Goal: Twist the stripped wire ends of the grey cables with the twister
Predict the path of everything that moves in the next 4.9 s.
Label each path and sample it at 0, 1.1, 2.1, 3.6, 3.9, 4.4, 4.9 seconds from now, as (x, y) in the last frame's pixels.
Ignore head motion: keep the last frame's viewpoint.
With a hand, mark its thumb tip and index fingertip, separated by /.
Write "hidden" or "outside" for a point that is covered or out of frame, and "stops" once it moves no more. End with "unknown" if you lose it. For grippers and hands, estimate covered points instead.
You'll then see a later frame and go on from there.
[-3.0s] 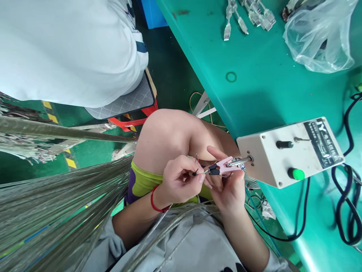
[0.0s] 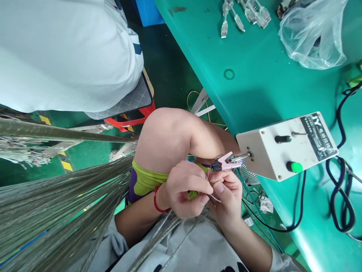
grey cable with stripped ends: (169, 214) (168, 201) (174, 205) (181, 262) (192, 255) (196, 261) (193, 271)
left hand: (209, 198)/(211, 197) (202, 171)/(201, 172) (206, 169)/(203, 171) (226, 215)/(227, 221) (222, 218)/(225, 213) (224, 220)/(223, 215) (233, 236)/(231, 231)
right hand: (214, 181)/(211, 185) (243, 155)/(219, 151) (278, 201)/(260, 189) (226, 212)/(216, 209) (230, 203)/(218, 205) (236, 210)/(226, 212) (230, 214)/(230, 204)

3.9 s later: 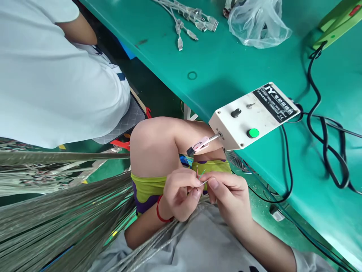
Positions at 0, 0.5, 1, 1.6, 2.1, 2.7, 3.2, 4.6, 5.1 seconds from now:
grey cable with stripped ends: (173, 222) (178, 227) (178, 237) (151, 230) hidden hidden hidden hidden hidden
grey cable with stripped ends: hidden hidden hidden hidden hidden (186, 221) (188, 213) (175, 218) (158, 230)
left hand: (200, 192)/(200, 187) (204, 194)/(203, 191) (210, 204)/(208, 201) (108, 177)/(141, 157) (176, 225)/(179, 230) (171, 256)/(172, 259) (210, 185)/(205, 194) (200, 181)/(200, 179) (198, 175)/(197, 177)
right hand: (205, 178)/(197, 183) (212, 183)/(204, 187) (212, 190)/(209, 180) (162, 200)/(173, 221) (156, 221)/(145, 202) (199, 193)/(200, 193) (214, 186)/(204, 180) (197, 180)/(209, 195) (190, 192)/(193, 194)

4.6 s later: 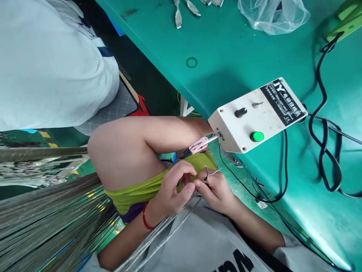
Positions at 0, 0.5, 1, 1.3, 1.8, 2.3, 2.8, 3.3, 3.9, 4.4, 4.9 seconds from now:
grey cable with stripped ends: (169, 221) (150, 238) (151, 253) (153, 242) (152, 240) (157, 236) (157, 239) (157, 238) (160, 235) (154, 257) (164, 270)
left hand: (196, 183)/(196, 180) (195, 180)/(194, 182) (196, 190)/(196, 190) (200, 187)/(200, 190) (198, 185)/(196, 183) (204, 188)/(200, 186) (198, 187)/(195, 186) (196, 187)/(193, 189) (198, 184)/(197, 188) (203, 190)/(202, 191) (208, 196)/(208, 199)
right hand: (193, 181)/(204, 194) (185, 195)/(188, 197) (192, 195)/(186, 188) (203, 187)/(198, 186) (225, 178)/(193, 182) (207, 183)/(202, 186) (221, 175)/(194, 170) (189, 193)/(182, 182) (198, 180)/(191, 177) (205, 187)/(195, 187) (218, 197)/(209, 195)

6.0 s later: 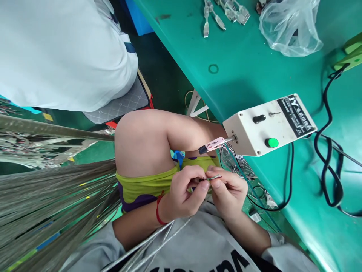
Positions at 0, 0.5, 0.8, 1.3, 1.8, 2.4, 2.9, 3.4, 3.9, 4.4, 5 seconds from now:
grey cable with stripped ends: (169, 224) (166, 222) (166, 214) (168, 201) (169, 199) (170, 198) (173, 199) (170, 205) (169, 210) (167, 200) (167, 196)
left hand: (207, 185)/(207, 181) (204, 181)/(200, 176) (198, 174)/(194, 173) (186, 157)/(185, 157) (188, 156)/(186, 156) (192, 153)/(189, 158) (191, 158)/(189, 156) (181, 160)/(179, 160) (199, 176)/(197, 175) (185, 158)/(182, 158) (192, 154)/(190, 157)
right hand: (210, 179)/(206, 175) (203, 175)/(202, 176) (203, 168)/(203, 169) (220, 142)/(206, 139) (220, 144)/(210, 137) (220, 144)/(206, 141) unknown

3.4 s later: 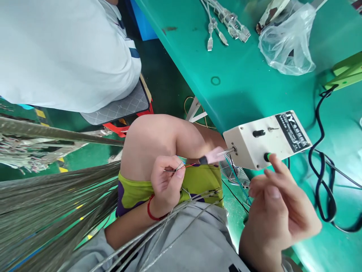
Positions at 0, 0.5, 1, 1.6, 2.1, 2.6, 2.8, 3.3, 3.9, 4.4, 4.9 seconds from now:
grey cable with stripped ends: (167, 218) (166, 224) (165, 213) (165, 208) (165, 208) (165, 210) (165, 211) (163, 224) (166, 222) stops
left hand: (180, 170)/(178, 170) (198, 188)/(196, 187) (185, 169)/(182, 168) (192, 164)/(189, 167) (194, 166)/(190, 169) (191, 164)/(189, 169) (190, 165)/(188, 168) (194, 183)/(190, 183) (204, 191)/(202, 191) (204, 195)/(205, 200) (206, 193)/(206, 199)

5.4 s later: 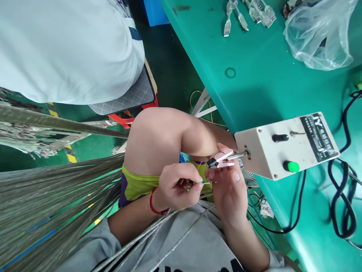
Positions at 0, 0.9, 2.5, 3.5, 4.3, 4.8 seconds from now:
grey cable with stripped ends: (167, 214) (167, 210) (163, 222) (163, 215) (165, 213) (163, 217)
left hand: (205, 185)/(200, 184) (200, 167)/(196, 167) (192, 169)/(190, 171) (198, 169)/(193, 170) (204, 168)/(200, 171) (201, 169)/(197, 171)
right hand: (231, 166)/(216, 153) (238, 154)/(217, 154) (248, 198)/(223, 196) (239, 156)/(213, 148) (233, 176)/(210, 180) unknown

